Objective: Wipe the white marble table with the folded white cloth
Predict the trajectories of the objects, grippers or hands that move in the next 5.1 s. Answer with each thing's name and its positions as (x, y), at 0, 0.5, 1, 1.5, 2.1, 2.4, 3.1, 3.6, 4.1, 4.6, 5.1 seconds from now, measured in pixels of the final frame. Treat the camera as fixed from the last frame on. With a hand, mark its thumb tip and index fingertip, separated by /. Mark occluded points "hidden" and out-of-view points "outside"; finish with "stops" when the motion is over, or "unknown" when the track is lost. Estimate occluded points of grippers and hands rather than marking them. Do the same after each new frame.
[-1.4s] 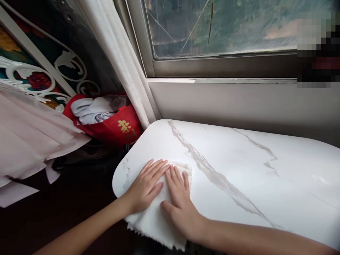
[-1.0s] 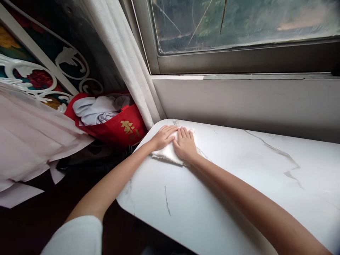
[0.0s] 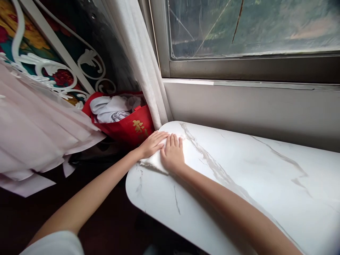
folded white cloth: (161, 154) (144, 196) (171, 139) (180, 132) (184, 201) (195, 220) (215, 139) (223, 171) (259, 249) (246, 149) (257, 158)
left hand: (163, 143)/(169, 136) (145, 176)/(155, 161) (173, 130)/(176, 124) (180, 125)/(184, 120) (183, 181)/(190, 164) (191, 198)/(200, 178) (216, 128)/(219, 124) (223, 155)/(224, 146) (251, 223)/(257, 199) (248, 138)/(248, 132) (257, 148)/(255, 139)
right hand: (162, 147)/(168, 136) (139, 190)/(150, 164) (173, 132)/(176, 124) (181, 127)/(184, 119) (185, 195)/(185, 170) (194, 215)/(193, 182) (219, 130)/(219, 123) (227, 162)/(225, 147) (260, 237)/(258, 199) (252, 141)/(250, 132) (262, 151)/(257, 139)

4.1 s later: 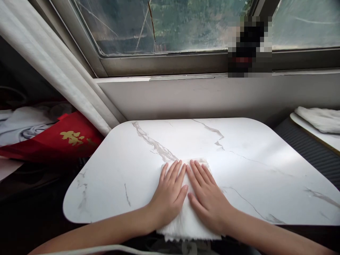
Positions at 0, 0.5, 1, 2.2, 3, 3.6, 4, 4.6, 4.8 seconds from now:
folded white cloth: (188, 200) (190, 131) (196, 136) (214, 133) (254, 185) (243, 148) (239, 131) (283, 188) (309, 209)
left hand: (184, 185)/(189, 166) (188, 122)/(189, 117) (193, 128)/(193, 121) (212, 124)/(212, 118) (258, 180)/(248, 158) (244, 139)/(240, 128) (239, 124)/(236, 116) (290, 183)/(273, 159) (322, 206)/(301, 175)
right hand: (189, 192)/(186, 165) (190, 123)/(190, 116) (197, 129)/(194, 121) (215, 126)/(212, 118) (254, 178)/(248, 158) (244, 139)/(239, 128) (241, 124)/(235, 117) (284, 181)/(276, 159) (312, 204)/(304, 178)

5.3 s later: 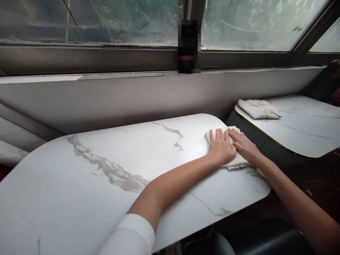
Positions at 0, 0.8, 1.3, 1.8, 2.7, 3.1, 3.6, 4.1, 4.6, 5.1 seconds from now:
folded white cloth: (232, 149) (216, 129) (242, 182) (217, 168) (188, 128) (194, 164) (178, 210) (159, 140) (152, 132) (139, 200)
left hand: (233, 144)/(226, 132) (216, 125)/(211, 116) (247, 179)/(239, 157) (218, 162)/(215, 146) (186, 122)/(185, 115) (195, 157)/(193, 142) (180, 202)/(180, 176) (156, 133)/(157, 124) (150, 126)/(151, 118) (136, 192)/(143, 169)
right hand: (233, 141)/(225, 129) (217, 123)/(212, 117) (247, 178)/(241, 159) (220, 160)/(215, 146) (189, 121)/(186, 115) (198, 157)/(193, 140) (182, 200)/(176, 175) (160, 133)/(158, 124) (153, 126)/(153, 118) (142, 197)/(144, 168)

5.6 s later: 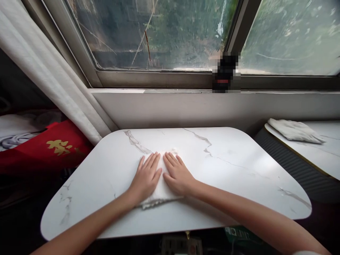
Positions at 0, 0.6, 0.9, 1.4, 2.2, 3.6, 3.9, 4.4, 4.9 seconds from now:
folded white cloth: (161, 181) (151, 138) (149, 139) (123, 194) (112, 152) (92, 200) (123, 149) (139, 140) (138, 191)
left hand: (160, 168)/(161, 155) (151, 131)/(153, 126) (149, 133)/(151, 127) (125, 182)/(132, 164) (115, 142)/(120, 137) (94, 186)/(105, 169) (124, 141)/(129, 134) (138, 134)/(142, 128) (138, 179)/(143, 162)
right hand: (163, 173)/(162, 156) (152, 133)/(154, 125) (150, 135)/(153, 126) (123, 192)/(128, 168) (110, 150)/(118, 137) (83, 200)/(98, 173) (124, 142)/(129, 133) (138, 135)/(142, 128) (138, 187)/(137, 166)

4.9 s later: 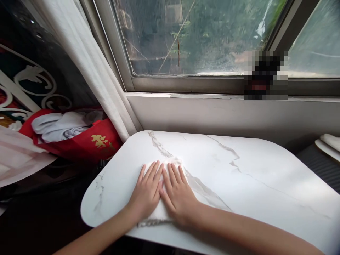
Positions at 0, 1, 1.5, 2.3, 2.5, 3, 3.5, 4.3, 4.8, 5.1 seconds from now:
folded white cloth: (161, 195) (197, 144) (206, 168) (235, 202) (230, 163) (243, 160) (322, 252) (283, 162) (281, 160) (317, 213)
left hand: (160, 182)/(166, 166) (197, 136)/(197, 131) (205, 157)/(205, 148) (236, 189)/(236, 171) (230, 153)/(231, 144) (246, 152)/(244, 144) outside/(316, 209) (285, 156)/(278, 145) (283, 154)/(275, 143) (327, 207)/(313, 183)
right hand: (161, 191)/(161, 169) (198, 135)/(198, 130) (206, 158)/(205, 148) (238, 189)/(233, 170) (233, 155)/(231, 145) (246, 154)/(244, 144) (331, 248)/(319, 215) (286, 155)/(275, 145) (284, 153)/(273, 143) (325, 204)/(309, 182)

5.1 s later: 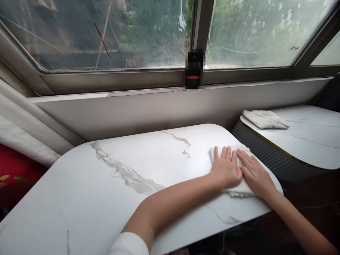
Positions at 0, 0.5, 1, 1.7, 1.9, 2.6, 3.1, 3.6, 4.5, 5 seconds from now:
folded white cloth: (238, 172) (225, 218) (189, 149) (182, 161) (178, 182) (149, 173) (145, 143) (131, 199) (109, 152) (89, 169)
left hand: (241, 166)/(234, 151) (227, 210)/(221, 181) (186, 141)/(188, 134) (179, 151)/(180, 142) (177, 170)/(180, 156) (147, 158)/(150, 147) (144, 134)/(145, 129) (130, 181)/(137, 165) (109, 142)/(113, 136) (89, 156)/(96, 148)
right hand: (241, 164)/(233, 151) (226, 204)/(221, 181) (189, 141)/(187, 133) (182, 152)/(180, 142) (180, 172)/(177, 156) (147, 164)/(148, 149) (144, 138)/(145, 129) (129, 193)/(131, 171) (104, 149)/(109, 137) (81, 165)/(91, 150)

